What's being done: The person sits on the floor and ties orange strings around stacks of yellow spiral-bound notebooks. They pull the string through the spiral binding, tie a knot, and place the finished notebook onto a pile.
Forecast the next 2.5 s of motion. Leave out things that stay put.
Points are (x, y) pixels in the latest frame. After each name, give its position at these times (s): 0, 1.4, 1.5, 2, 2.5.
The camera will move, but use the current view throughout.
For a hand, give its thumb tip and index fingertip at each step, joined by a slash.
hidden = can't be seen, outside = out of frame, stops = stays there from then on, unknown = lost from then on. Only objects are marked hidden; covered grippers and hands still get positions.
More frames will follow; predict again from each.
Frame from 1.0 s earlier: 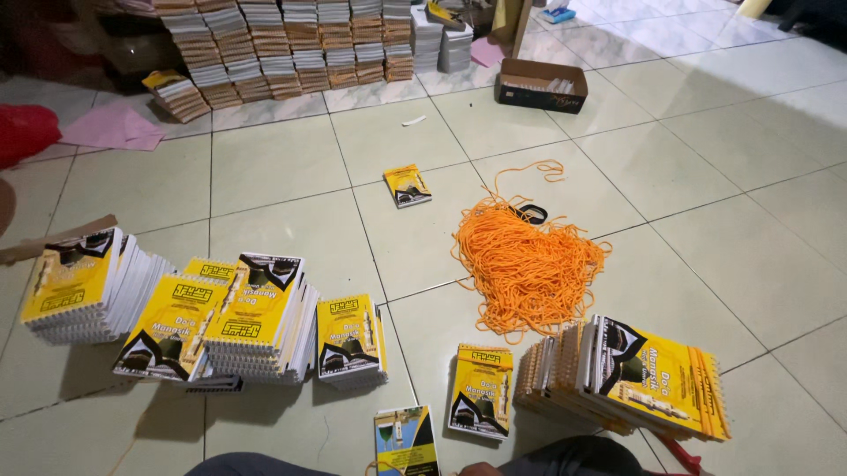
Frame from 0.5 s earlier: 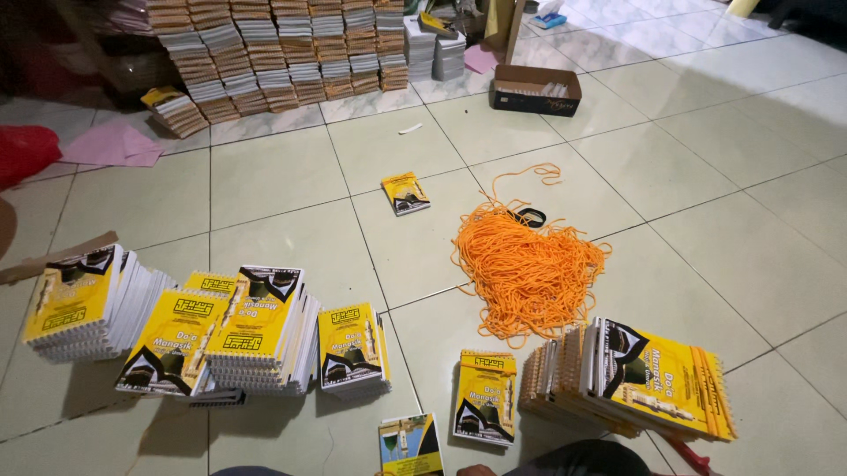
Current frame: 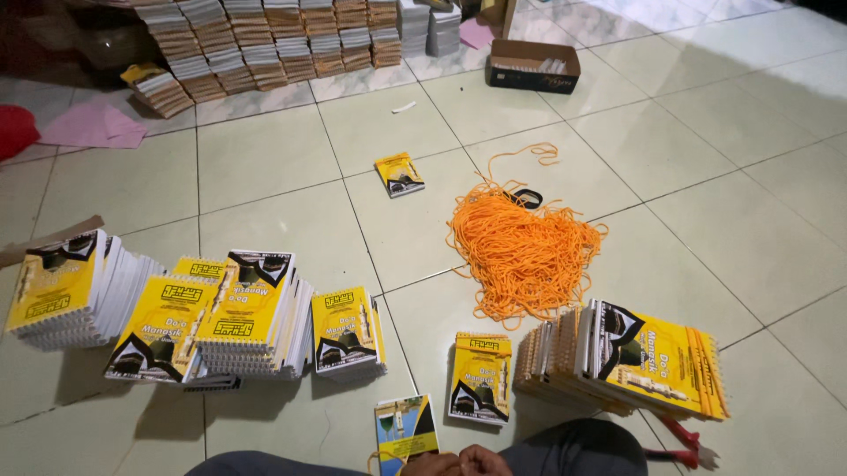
left hand: (468, 463)/(462, 467) (448, 457)/(455, 452) (447, 457)/(455, 454) (454, 468)/(455, 462) (456, 463)/(454, 467)

